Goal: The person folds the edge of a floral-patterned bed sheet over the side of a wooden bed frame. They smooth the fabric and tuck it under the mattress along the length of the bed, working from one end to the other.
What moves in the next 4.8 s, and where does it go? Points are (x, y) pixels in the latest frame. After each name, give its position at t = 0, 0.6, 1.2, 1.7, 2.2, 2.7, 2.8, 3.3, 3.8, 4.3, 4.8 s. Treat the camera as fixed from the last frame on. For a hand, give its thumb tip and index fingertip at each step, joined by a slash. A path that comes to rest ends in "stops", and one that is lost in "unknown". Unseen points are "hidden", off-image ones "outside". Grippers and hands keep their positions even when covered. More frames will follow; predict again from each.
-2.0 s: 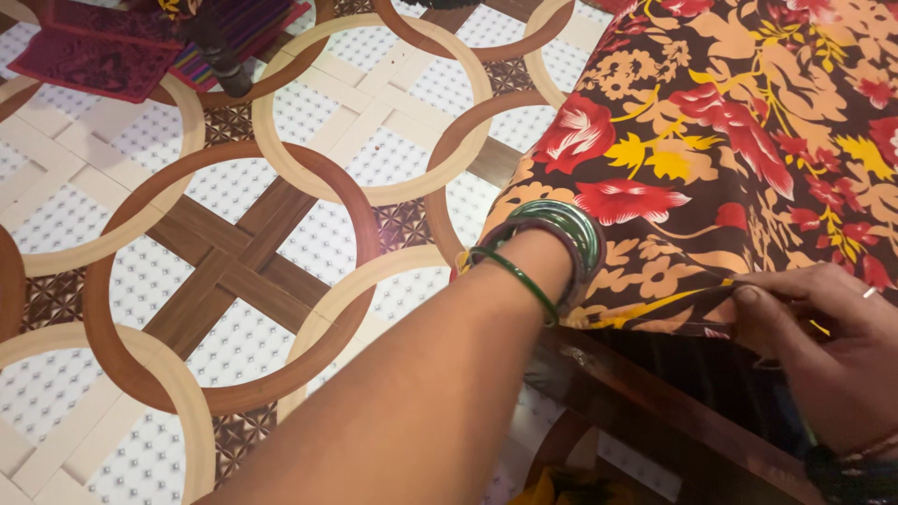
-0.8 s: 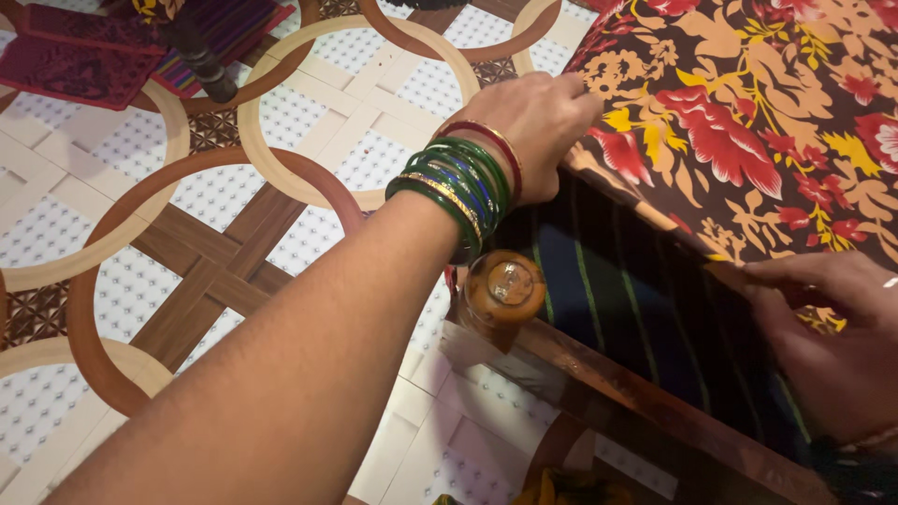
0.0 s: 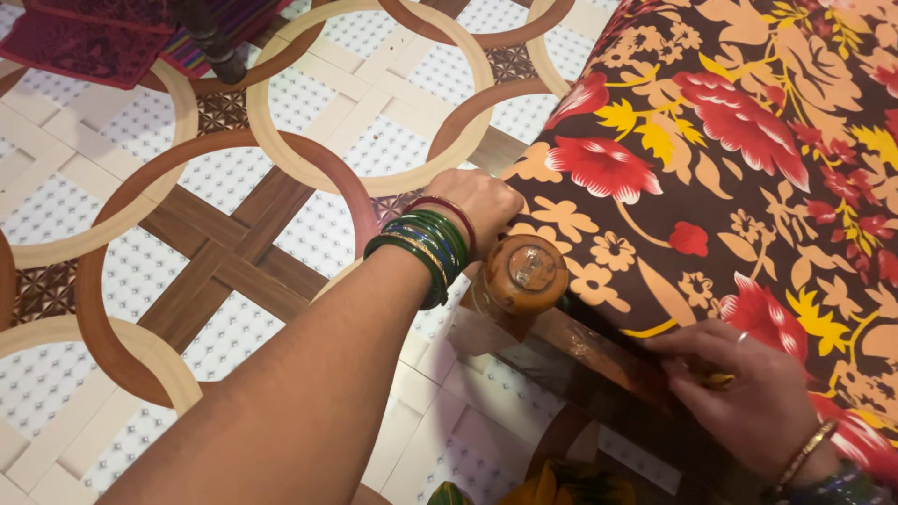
floral bed sheet: (737, 175) (710, 183) (636, 165) (604, 151) (633, 155) (666, 156) (668, 159) (677, 161) (695, 166) (702, 176) (716, 177)
left hand: (493, 232)/(501, 221) (479, 249)/(485, 241) (485, 229)/(489, 226) (478, 234)/(481, 229) (474, 239)/(481, 236) (534, 200)/(530, 208) (562, 199)/(558, 216) (572, 218)/(581, 222) (571, 230)/(589, 223) (561, 206)/(579, 230) (559, 210)/(578, 234)
right hand: (663, 364)/(658, 339) (658, 351)/(639, 335) (636, 336)/(627, 327) (584, 272)/(583, 267) (578, 270)/(584, 261) (567, 277)/(577, 256) (565, 276)/(575, 251) (563, 281)/(572, 232) (567, 288)/(573, 235) (577, 297)/(585, 234) (568, 299)/(583, 239)

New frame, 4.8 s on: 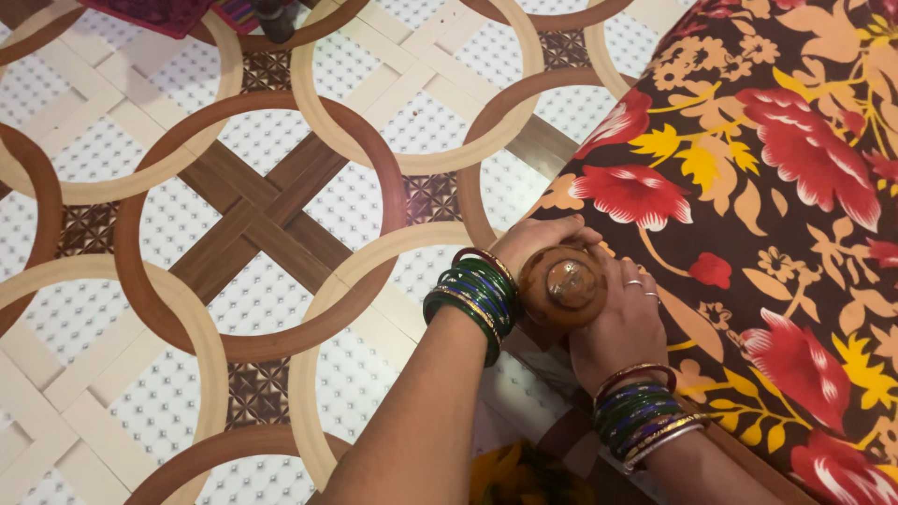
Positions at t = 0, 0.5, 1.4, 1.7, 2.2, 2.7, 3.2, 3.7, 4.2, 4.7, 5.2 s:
floral bed sheet: (758, 189) (743, 216) (697, 205) (681, 202) (692, 202) (698, 199) (701, 193) (657, 197) (644, 187) (666, 194) (661, 199)
left hand: (575, 215)/(596, 241) (570, 238)/(587, 245) (569, 270)/(582, 260) (566, 256)/(574, 261) (599, 250)/(597, 262) (621, 266)/(612, 253) (615, 276)/(613, 242) (586, 280)/(594, 236) (574, 266)/(589, 220) stops
right hand: (578, 312)/(597, 251) (582, 306)/(596, 271) (566, 289)/(591, 265) (573, 281)/(592, 256) (577, 282)/(603, 244) (590, 291)/(627, 280) (587, 281)/(627, 247) (568, 276)/(604, 239) stops

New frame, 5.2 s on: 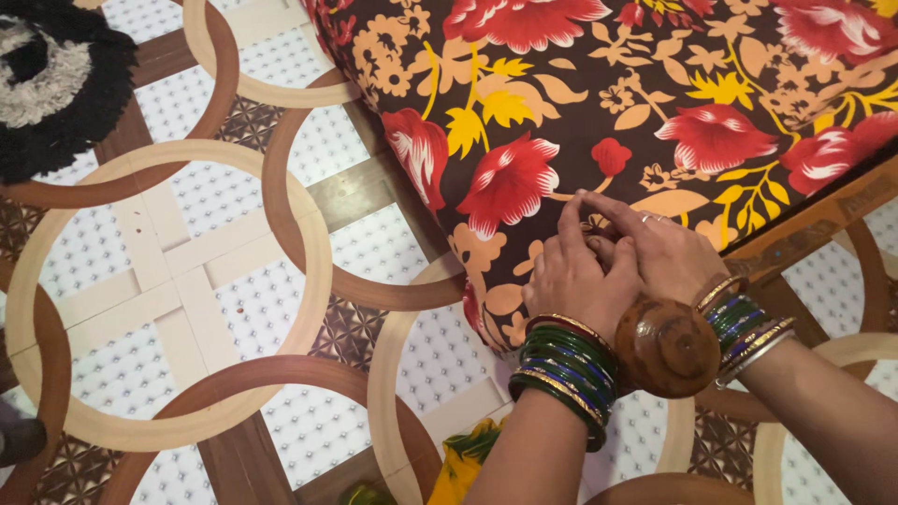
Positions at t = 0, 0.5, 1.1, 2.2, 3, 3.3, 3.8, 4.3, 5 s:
floral bed sheet: (603, 119) (567, 141) (535, 142) (496, 139) (503, 113) (506, 120) (519, 127) (492, 143) (462, 143)
left hand: (631, 247)/(572, 196) (633, 240)/(576, 191) (629, 249)/(574, 201) (509, 267)/(494, 221) (509, 246)/(504, 207) (505, 244)/(502, 205) (508, 267)/(521, 237) (497, 277)/(515, 258) (498, 284)/(506, 270)
right hand: (601, 248)/(588, 193) (599, 239)/(592, 190) (612, 234)/(601, 207) (555, 246)/(581, 202) (529, 257)/(546, 219) (545, 263)/(566, 219) (594, 296)/(611, 219) (561, 315)/(570, 232) (539, 300)/(556, 233)

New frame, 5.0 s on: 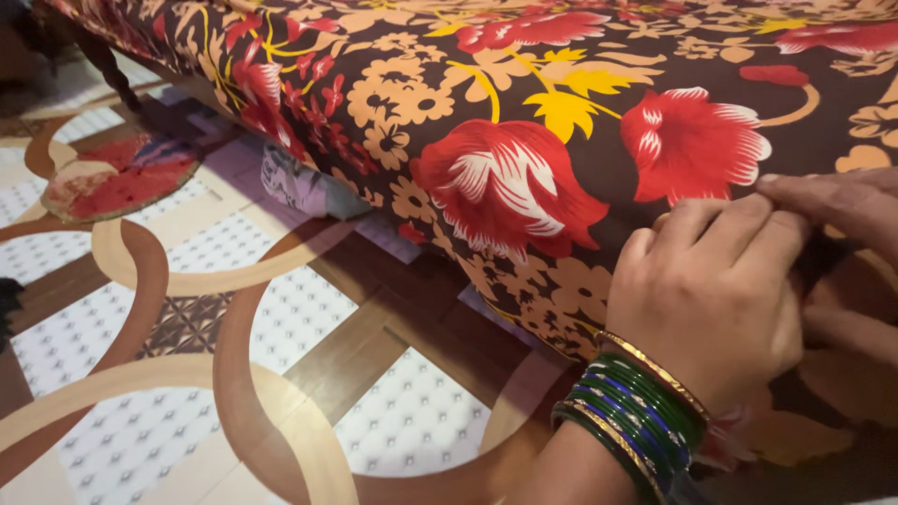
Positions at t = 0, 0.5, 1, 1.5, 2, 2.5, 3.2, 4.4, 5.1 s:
floral bed sheet: (561, 126) (514, 157) (506, 183) (498, 189) (512, 167) (503, 167) (490, 143) (470, 111) (455, 110)
left hand: (777, 270)/(783, 237) (768, 308)/(776, 261) (650, 450)/(673, 348) outside/(644, 402) (667, 394)/(610, 302) (728, 284)/(754, 220) (758, 298)/(755, 231) (687, 151)/(692, 106) (804, 245)/(700, 86)
right hand: (779, 307)/(773, 178) (802, 289)/(768, 186) (727, 452)/(698, 366) outside/(685, 456) (794, 405)/(782, 341) (884, 337)/outside outside outside (857, 172)/(886, 52)

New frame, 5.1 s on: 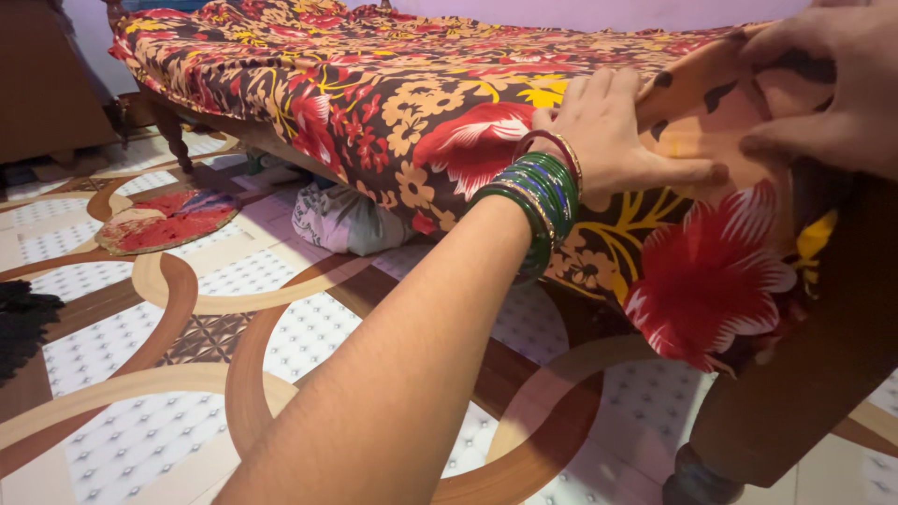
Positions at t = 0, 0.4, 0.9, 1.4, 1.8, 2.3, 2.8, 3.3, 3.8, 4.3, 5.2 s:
floral bed sheet: (456, 98) (432, 86) (437, 85) (462, 87) (455, 84) (458, 71) (436, 75) (499, 87) (506, 100) stops
left hand: (711, 182)/(635, 81) (704, 134)/(650, 25) (674, 71)/(646, 30) (794, 100)/(745, 91) (821, 117)/(786, 62) (709, 115)/(681, 45) (656, 65)/(658, 45) (614, 199)/(621, 192) (610, 224)/(621, 220) (621, 220)/(643, 193) (637, 239)/(659, 218)
right hand: (757, 141)/(757, 51) (828, 76)/(775, 72) (824, 46)/(784, 18) outside outside (826, 72)/(809, 38) (882, 104)/(824, 89) (866, 212)/(808, 206) (865, 267)/(789, 245) (852, 261)/(793, 237) (815, 292)/(775, 270)

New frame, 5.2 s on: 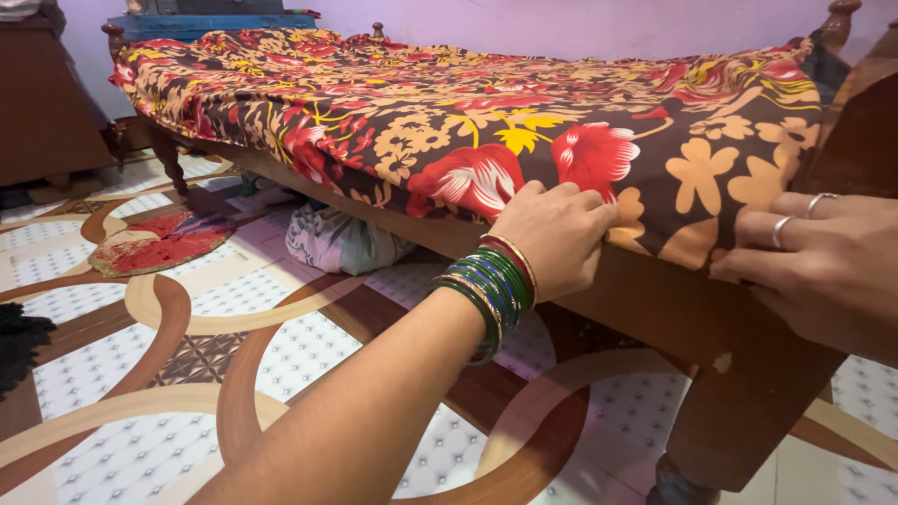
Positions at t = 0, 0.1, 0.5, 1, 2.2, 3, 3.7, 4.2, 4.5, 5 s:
floral bed sheet: (470, 119) (473, 119) (484, 119) (481, 118) (421, 103) (383, 103) (368, 108) (417, 107) (424, 114) (425, 115)
left hand: (591, 238)/(611, 219) (592, 239)/(615, 218) (594, 241)/(603, 224) (578, 226)/(589, 190) (470, 196)/(481, 171) (468, 159)/(458, 140) (473, 89)/(472, 75) (475, 187)/(467, 172) (472, 200)/(474, 199) (478, 211)/(481, 202)
right hand: (747, 282)/(713, 264) (725, 304)/(707, 265) (652, 272)/(637, 201) (663, 222)/(656, 196) (550, 205)/(559, 183) (593, 150)/(575, 159) (616, 129)/(584, 116) (602, 210)/(588, 202) (607, 230)/(600, 225) (615, 242)/(603, 233)

